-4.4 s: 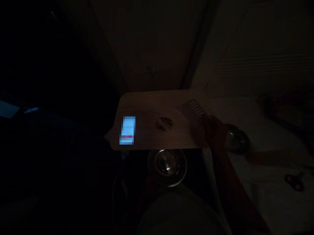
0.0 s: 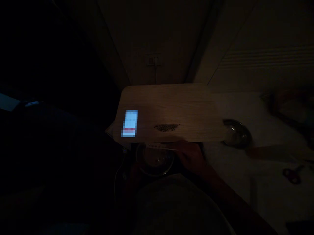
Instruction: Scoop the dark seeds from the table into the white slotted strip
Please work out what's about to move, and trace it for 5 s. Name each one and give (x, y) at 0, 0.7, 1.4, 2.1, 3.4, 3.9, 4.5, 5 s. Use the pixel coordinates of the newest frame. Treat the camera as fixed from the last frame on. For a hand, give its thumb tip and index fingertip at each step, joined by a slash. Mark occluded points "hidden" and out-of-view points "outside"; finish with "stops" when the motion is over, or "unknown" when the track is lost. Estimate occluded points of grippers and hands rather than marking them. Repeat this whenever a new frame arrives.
white slotted strip: (161, 147) (195, 127) (195, 126) (201, 123) (194, 124) (194, 124) (197, 123) (193, 123)
round steel bowl: (155, 158) (165, 156) (164, 156) hidden (165, 157) hidden hidden (164, 157)
left hand: (138, 155)/(142, 152) (150, 154)/(153, 150) (150, 153)/(153, 149) unknown
right hand: (176, 152)/(167, 149) (207, 137)/(207, 131) (205, 133)/(205, 128) (208, 125)/(211, 122) (201, 126)/(208, 124) (195, 127)/(207, 124) (196, 127)/(209, 123) (200, 125)/(205, 115)

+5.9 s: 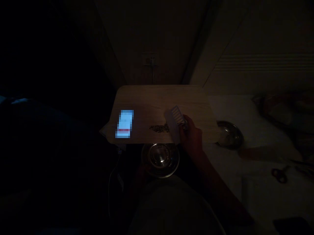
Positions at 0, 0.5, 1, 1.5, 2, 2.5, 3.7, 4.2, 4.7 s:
white slotted strip: (176, 123) (171, 122) (179, 118) (190, 121) (188, 128) (184, 126) (179, 126) (189, 123) (189, 122)
right hand: (181, 126)/(183, 116) (176, 126)/(178, 115) (185, 120)/(188, 114) (198, 122)/(199, 122) (195, 130)/(194, 128) (189, 128)/(187, 126) (185, 129)/(184, 126) (196, 128)/(196, 122) (197, 128)/(198, 123)

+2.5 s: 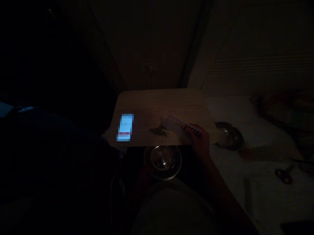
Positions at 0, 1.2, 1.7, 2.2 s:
right hand: (187, 129)/(186, 127) (184, 130)/(182, 128) (194, 129)/(194, 124) (195, 129)/(196, 124)

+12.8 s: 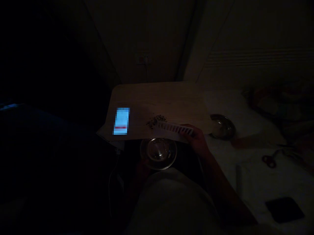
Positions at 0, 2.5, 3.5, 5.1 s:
white slotted strip: (175, 130) (168, 128) (173, 130) (172, 121)
right hand: (180, 133)/(179, 129) (173, 131)/(169, 127) (179, 133)/(175, 129) (179, 125)/(178, 120)

